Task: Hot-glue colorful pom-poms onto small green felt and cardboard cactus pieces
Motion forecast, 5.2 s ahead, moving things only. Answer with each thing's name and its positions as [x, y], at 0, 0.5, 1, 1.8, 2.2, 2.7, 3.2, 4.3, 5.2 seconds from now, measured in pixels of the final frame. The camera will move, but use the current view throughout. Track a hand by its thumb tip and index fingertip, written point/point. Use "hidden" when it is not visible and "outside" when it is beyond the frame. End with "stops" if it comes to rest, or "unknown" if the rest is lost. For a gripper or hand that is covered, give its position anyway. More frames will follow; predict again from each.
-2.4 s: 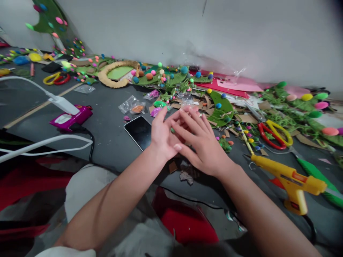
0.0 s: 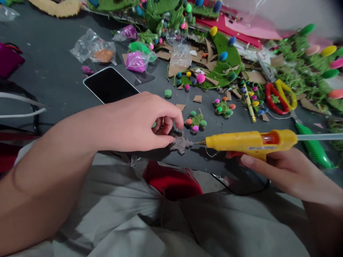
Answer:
yellow hot glue gun: [255, 143] [249, 137] [238, 138] [244, 140] [247, 142] [250, 144] [257, 146] [289, 141] [298, 143]
gray twine-wrapped star: [181, 144] [181, 145] [184, 146] [187, 146] [188, 148] stops
small green ball: [154, 125] [171, 129] [173, 127] [185, 127] [187, 132] hidden hidden [186, 136] [192, 143]
left hand: [171, 136]/[178, 134] [175, 135]/[188, 139] [186, 142]/[180, 133] [190, 132]/[187, 127] [190, 139]/[187, 135] [192, 137]/[187, 137] [191, 138]/[185, 138] [189, 140]/[189, 136] [192, 145]/[194, 145]
right hand: [239, 160]/[229, 155] [232, 151]/[230, 151] [228, 150]/[221, 145] [233, 152]/[238, 155] [233, 152]/[246, 157] [234, 152]/[248, 156] [236, 152]/[256, 158] [249, 147]/[249, 144] [250, 147]/[251, 143]

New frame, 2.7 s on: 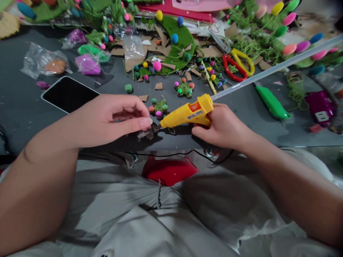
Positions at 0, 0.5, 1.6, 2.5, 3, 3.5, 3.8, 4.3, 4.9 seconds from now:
yellow hot glue gun: [191, 114] [192, 113] [215, 101] [216, 100] [217, 99] [216, 99] [216, 98] [219, 92] [219, 92]
gray twine-wrapped star: [149, 133] [149, 132] [152, 132] [153, 132] [149, 133] [137, 130] stops
small green ball: hidden hidden [147, 123] [157, 128] [155, 128] stops
clear bag of magenta clay: [88, 65] [88, 65] [88, 65] [88, 65] [88, 65] [88, 65] [88, 65] [88, 65] [79, 59]
left hand: [149, 122]/[148, 124] [149, 123]/[147, 125] [148, 126]/[150, 122] [154, 130]/[158, 129] [147, 132]/[158, 127] [132, 113]/[141, 108] [115, 89]/[119, 87] [83, 66]/[73, 47] [92, 66]/[84, 50]
right hand: [198, 126]/[206, 126] [199, 126]/[211, 126] [208, 118]/[211, 116] [209, 118]/[211, 114] [211, 118]/[213, 115] [206, 116]/[206, 112] [205, 116]/[207, 113] [226, 119]/[233, 111] [203, 162]/[234, 157]

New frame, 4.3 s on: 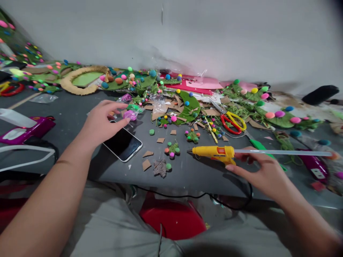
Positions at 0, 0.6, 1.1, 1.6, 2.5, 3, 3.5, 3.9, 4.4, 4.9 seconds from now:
clear bag of magenta clay: [130, 115] [128, 114] [162, 149] [160, 147] [162, 152] [164, 152] [165, 148] [168, 154] [170, 157] [168, 152]
left hand: [131, 119]/[128, 108] [135, 118]/[132, 109] [167, 154]/[176, 142] [170, 158]/[170, 144] [172, 164]/[168, 150] [171, 162]/[173, 148] [172, 158]/[171, 146] [169, 161]/[175, 150] [170, 165]/[179, 153] [169, 160]/[175, 149]
right hand: [227, 166]/[233, 159] [210, 206]/[237, 206] [180, 153]/[176, 140] [183, 154]/[181, 152] [178, 160]/[179, 161] [180, 157]/[180, 151] [187, 159]/[179, 160] [180, 163]/[179, 160] [176, 167]/[176, 160] [188, 155]/[188, 160]

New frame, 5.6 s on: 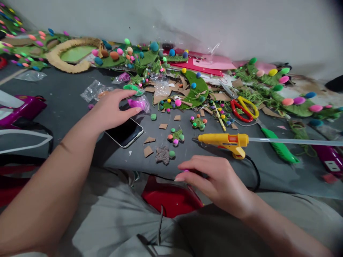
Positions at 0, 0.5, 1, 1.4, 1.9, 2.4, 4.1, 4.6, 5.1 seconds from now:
yellow hot glue gun: [228, 141] [228, 141] [228, 141] [228, 141] [228, 141] [228, 141] [217, 147] [216, 152] [212, 148]
small magenta clay ball: [186, 171] [177, 159] [169, 147] [162, 138] [166, 139] [170, 140] hidden [153, 146] [161, 139]
left hand: [140, 108]/[136, 93] [160, 136]/[171, 125] [182, 163]/[187, 147] [170, 136]/[175, 136] [179, 150]/[182, 141] [174, 143]/[176, 135] unknown
right hand: [179, 175]/[178, 172] [180, 163]/[176, 159] [184, 162]/[180, 160] [180, 175]/[180, 166] [186, 163]/[185, 152] [183, 167]/[181, 160] [211, 158]/[208, 155] [207, 162]/[203, 158] [203, 160]/[202, 161]

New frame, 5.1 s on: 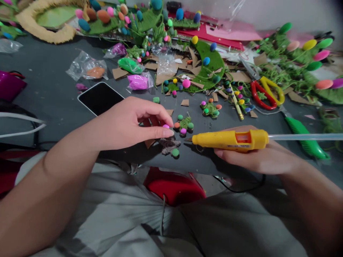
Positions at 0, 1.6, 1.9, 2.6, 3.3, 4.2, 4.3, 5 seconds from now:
yellow hot glue gun: [236, 141] hidden [226, 141] [242, 136] [257, 131] stops
small magenta clay ball: [166, 127] hidden hidden hidden [178, 137] [182, 121] [183, 122] [194, 144]
left hand: [173, 133]/[171, 131] [174, 133]/[168, 140] [174, 133]/[168, 140] [174, 136]/[171, 139] [177, 142]/[187, 139] [183, 125]/[193, 120] [185, 126]/[193, 122] [195, 143]/[193, 132]

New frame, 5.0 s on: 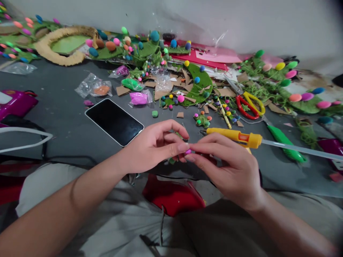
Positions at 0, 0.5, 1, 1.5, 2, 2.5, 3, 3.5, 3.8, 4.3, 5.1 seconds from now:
small magenta clay ball: [188, 151] [192, 144] [194, 145] [191, 151] [189, 156] [189, 154] [189, 153] [187, 153] [189, 154] [182, 148] [180, 154]
left hand: [189, 151]/[187, 141] [190, 146]/[186, 139] [189, 138]/[193, 134] [147, 105]/[155, 98] [142, 102]/[148, 97] [143, 103]/[150, 97] [151, 115]/[155, 111] [153, 138]/[155, 134] [154, 152]/[157, 142] [161, 165]/[161, 147] [164, 160]/[163, 151]
right hand: [190, 155]/[186, 151] [199, 148]/[198, 147] [195, 148]/[189, 139] [191, 159]/[180, 151] [187, 159]/[185, 156] [190, 155]/[183, 152] [187, 156]/[185, 153] [187, 157]/[184, 154] [186, 156]/[186, 154] [190, 155]/[183, 151] [184, 158]/[178, 154]

